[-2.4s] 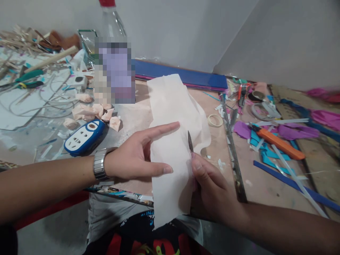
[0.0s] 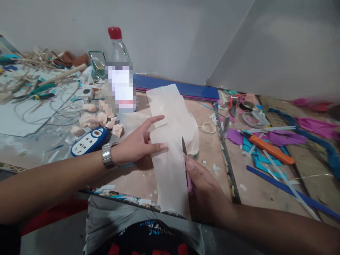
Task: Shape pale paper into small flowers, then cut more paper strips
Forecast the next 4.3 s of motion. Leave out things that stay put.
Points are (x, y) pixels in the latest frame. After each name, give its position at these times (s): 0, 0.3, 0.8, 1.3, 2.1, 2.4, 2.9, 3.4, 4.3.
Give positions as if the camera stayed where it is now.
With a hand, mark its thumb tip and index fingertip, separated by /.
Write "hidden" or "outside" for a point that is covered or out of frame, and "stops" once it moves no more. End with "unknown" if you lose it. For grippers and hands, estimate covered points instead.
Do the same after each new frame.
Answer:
left hand: (171, 145)/(165, 119) (170, 153)/(171, 125) (169, 155)/(172, 128) (169, 156)/(172, 128) (168, 155)/(170, 124) (166, 152)/(168, 121) (168, 155)/(171, 124) (168, 154)/(169, 121) (170, 168)/(177, 132)

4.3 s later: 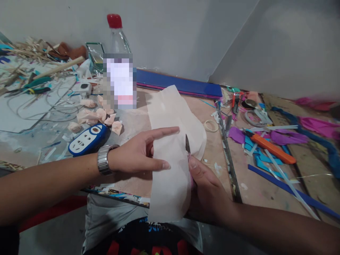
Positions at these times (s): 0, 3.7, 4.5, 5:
left hand: (174, 168)/(181, 129) (171, 172)/(180, 125) (168, 143)/(169, 117) (172, 152)/(172, 121)
right hand: (187, 156)/(172, 155) (187, 156)/(183, 171) (185, 159)/(185, 175) (187, 161)/(190, 184)

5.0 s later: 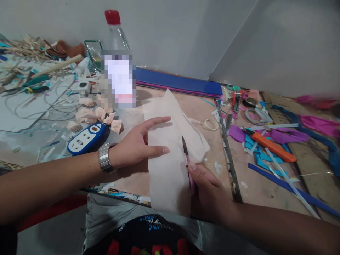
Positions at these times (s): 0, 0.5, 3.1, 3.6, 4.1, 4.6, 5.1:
pale paper sheet: (172, 144) (171, 145) (171, 145) (171, 144) (169, 141) (165, 144) (163, 146)
small pink-handled scissors: (187, 156) (187, 155) (187, 156) (187, 154) (185, 158) (183, 169) (196, 163)
left hand: (172, 151)/(171, 119) (172, 153)/(171, 120) (172, 151)/(169, 119) (173, 154)/(172, 122) (169, 144)/(164, 111) (162, 131)/(157, 101) (157, 129)/(157, 103)
right hand: (187, 159)/(190, 182) (187, 160)/(192, 182) (187, 159)/(187, 180) (185, 158)/(187, 180) (185, 165)/(183, 181) (188, 185)/(180, 192) (201, 172)/(182, 176)

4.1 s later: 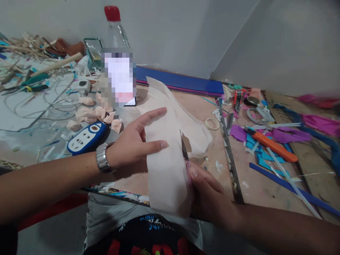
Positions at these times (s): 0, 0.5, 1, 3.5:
pale paper sheet: (170, 140) (166, 143) (164, 146) (179, 149)
small pink-handled scissors: (186, 158) (185, 169) (197, 162) (194, 154)
left hand: (170, 144)/(164, 110) (163, 130)/(158, 99) (158, 128)/(157, 101) (173, 164)/(181, 127)
right hand: (186, 164)/(184, 181) (190, 186)/(182, 192) (202, 172)/(184, 176) (193, 157)/(180, 180)

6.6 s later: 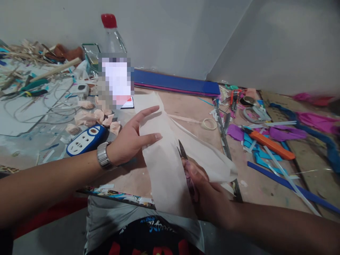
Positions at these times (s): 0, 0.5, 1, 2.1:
left hand: (163, 136)/(160, 108) (165, 142)/(166, 116) (166, 143)/(165, 115) (169, 143)/(165, 114)

